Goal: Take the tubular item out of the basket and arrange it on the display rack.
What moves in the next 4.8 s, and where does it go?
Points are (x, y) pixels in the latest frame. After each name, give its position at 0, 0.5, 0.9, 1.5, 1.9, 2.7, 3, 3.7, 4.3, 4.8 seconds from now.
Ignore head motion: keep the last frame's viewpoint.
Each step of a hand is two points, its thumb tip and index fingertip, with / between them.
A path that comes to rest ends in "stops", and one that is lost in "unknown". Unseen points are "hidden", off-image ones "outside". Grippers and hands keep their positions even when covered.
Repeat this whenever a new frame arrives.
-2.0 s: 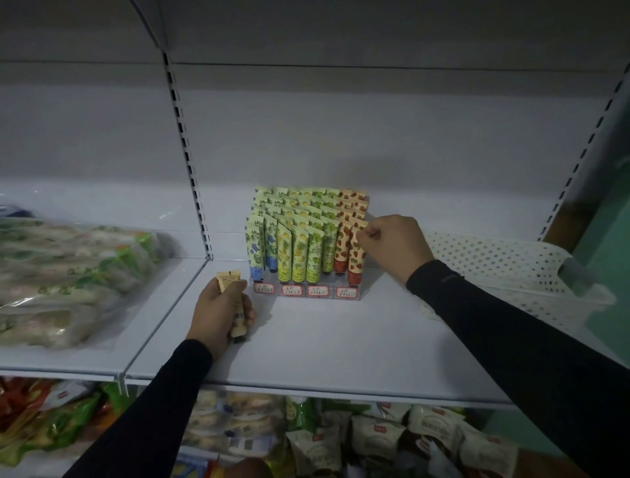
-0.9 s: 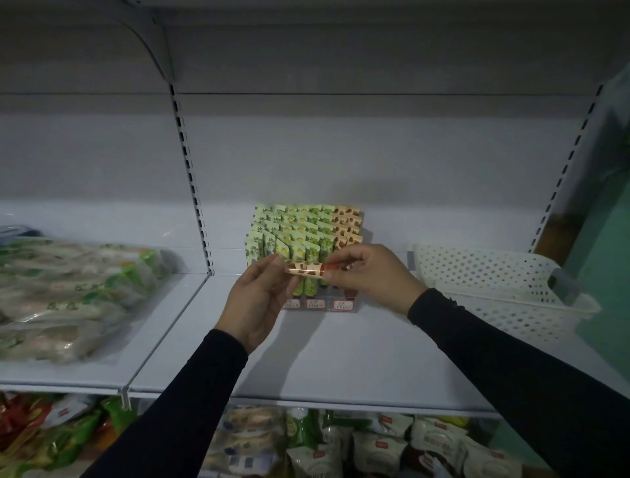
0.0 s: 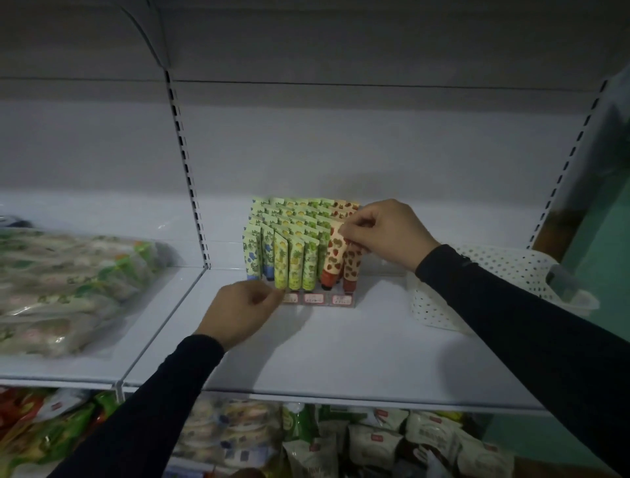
left hand: (281, 288)/(274, 304) (264, 324)/(241, 323) (263, 325)/(239, 325) stops
right hand: (341, 227)/(343, 234) (343, 229)/(353, 242) (346, 232)/(355, 247) (345, 231)/(355, 246) (343, 235)/(349, 251) (343, 237)/(352, 249) (347, 239)/(358, 250) (345, 236)/(351, 250) (336, 233)/(350, 243) (345, 237)/(362, 253)

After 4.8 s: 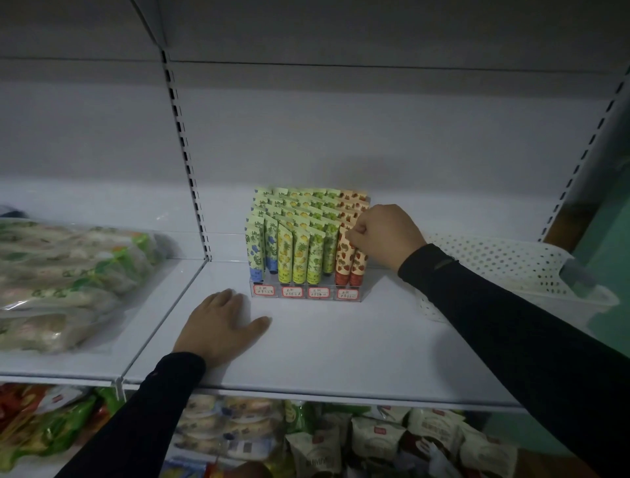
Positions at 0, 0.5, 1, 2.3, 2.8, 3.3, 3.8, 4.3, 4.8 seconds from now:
left hand: (266, 317)/(240, 322) (266, 318)/(241, 322) (267, 317)/(241, 322) (267, 317)/(243, 319) (267, 316)/(241, 322) (267, 318)/(242, 322) (265, 317)/(239, 325) (343, 282)/(331, 259) (488, 264)/(467, 242)
right hand: (352, 229)/(370, 246) (348, 228)/(365, 241) (349, 225)/(366, 241) (370, 231)/(385, 245) (365, 231)/(382, 246) (364, 232)/(381, 246) (368, 219)/(398, 242) (448, 219)/(446, 224) (500, 252)/(495, 254)

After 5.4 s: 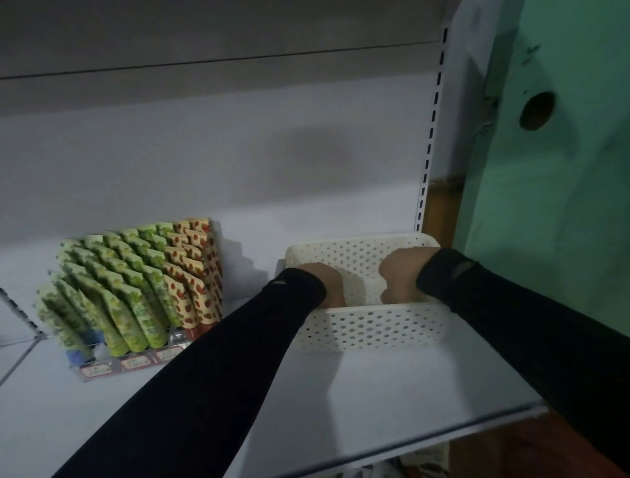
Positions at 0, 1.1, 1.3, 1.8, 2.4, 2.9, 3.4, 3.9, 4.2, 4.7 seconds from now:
green cream tube: hidden (357, 250) (352, 247) (264, 257) (95, 328) (109, 326) (49, 371) (85, 356) (85, 348) (119, 326)
blue and green cream tube: hidden (343, 245) (335, 245) (234, 255) outside (9, 386) (30, 358) (65, 368) (74, 354) (6, 306)
left hand: (348, 306)/(334, 294) (372, 263)/(369, 251) (363, 257)/(363, 246) (252, 250)/(264, 245) (14, 356)/(23, 358) (28, 380)/(36, 382) (56, 347)/(74, 359) (100, 386)/(106, 372) (118, 365)/(95, 368) (24, 311)/(31, 311)
right hand: (384, 293)/(392, 287) (354, 233)/(359, 223) (357, 217)/(355, 220) (287, 205)/(287, 212) (134, 263)/(147, 281) (131, 271)/(153, 286) (69, 323)/(83, 326) (116, 306)/(119, 300) (128, 306)/(131, 304) (152, 272)/(168, 286)

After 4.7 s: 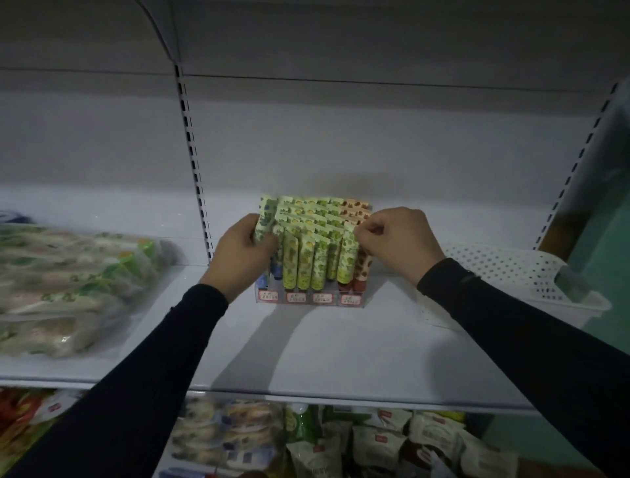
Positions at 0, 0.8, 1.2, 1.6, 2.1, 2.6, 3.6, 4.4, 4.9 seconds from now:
green cream tube: (348, 254) (332, 263) (332, 263) (332, 265) (333, 264) (334, 262) (325, 275) stops
blue and green cream tube: (264, 227) (275, 222) (275, 223) (276, 222) (274, 222) (263, 214) (287, 239) (274, 262) (275, 262)
left hand: (271, 233)/(277, 234) (297, 221)/(265, 213) (297, 222)/(265, 216) (295, 222)/(265, 214) (289, 218)/(265, 216) (265, 217)/(265, 213) (251, 254)/(240, 237) (267, 285)/(267, 280) (264, 282)/(265, 279)
right hand: (359, 226)/(362, 240) (343, 240)/(348, 256) (343, 236)/(348, 253) (341, 236)/(347, 250) (340, 237)/(355, 251) (340, 227)/(349, 242) (290, 201)/(301, 218) (276, 228)/(288, 246) (287, 232)/(291, 240)

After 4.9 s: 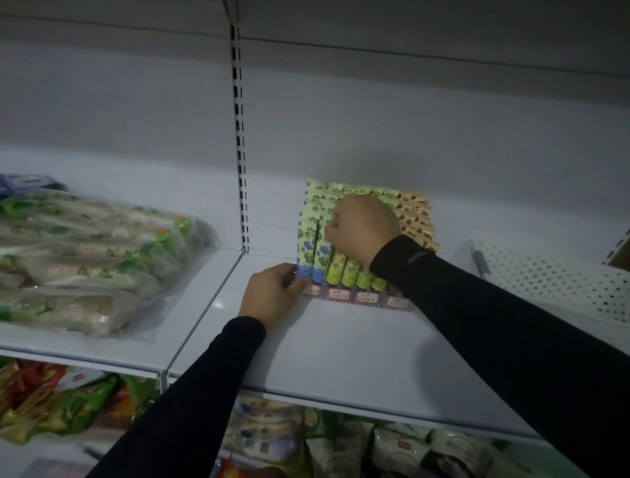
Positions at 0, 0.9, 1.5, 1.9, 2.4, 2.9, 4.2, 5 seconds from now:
green cream tube: (365, 277) (365, 277) (365, 277) (365, 277) (365, 277) (365, 277) (365, 277) (391, 264)
left hand: (306, 275)/(306, 271) (306, 276)/(307, 273) (305, 279)/(304, 268) (305, 244)/(297, 206) (309, 250)/(321, 221) (306, 250)/(320, 223) (334, 247)/(337, 219) (355, 265)/(361, 238)
right hand: (339, 223)/(347, 233) (327, 219)/(346, 236) (348, 202)/(360, 226) (366, 226)/(367, 227) (352, 225)/(368, 243) (348, 227)/(367, 241) (409, 223)/(406, 227) (397, 234)/(408, 250)

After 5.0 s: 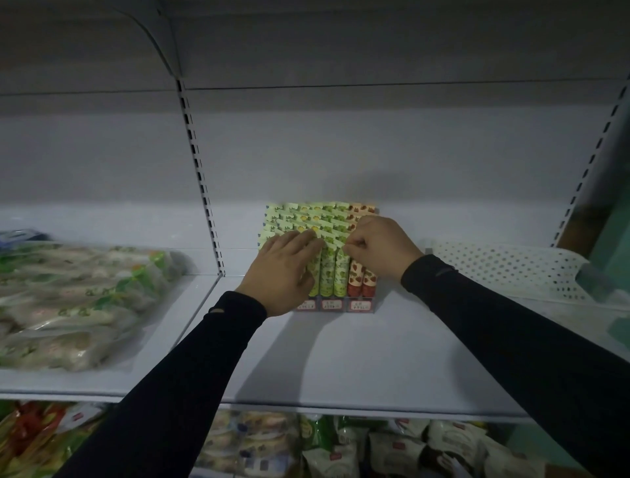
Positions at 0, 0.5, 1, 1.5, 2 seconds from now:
left hand: (308, 276)/(316, 251) (305, 279)/(316, 247) (328, 253)/(333, 245) (328, 252)/(338, 250) (331, 254)/(338, 251)
right hand: (345, 243)/(358, 256) (342, 242)/(353, 255) (367, 237)/(367, 237) (360, 244)/(362, 246) (361, 243)/(360, 244)

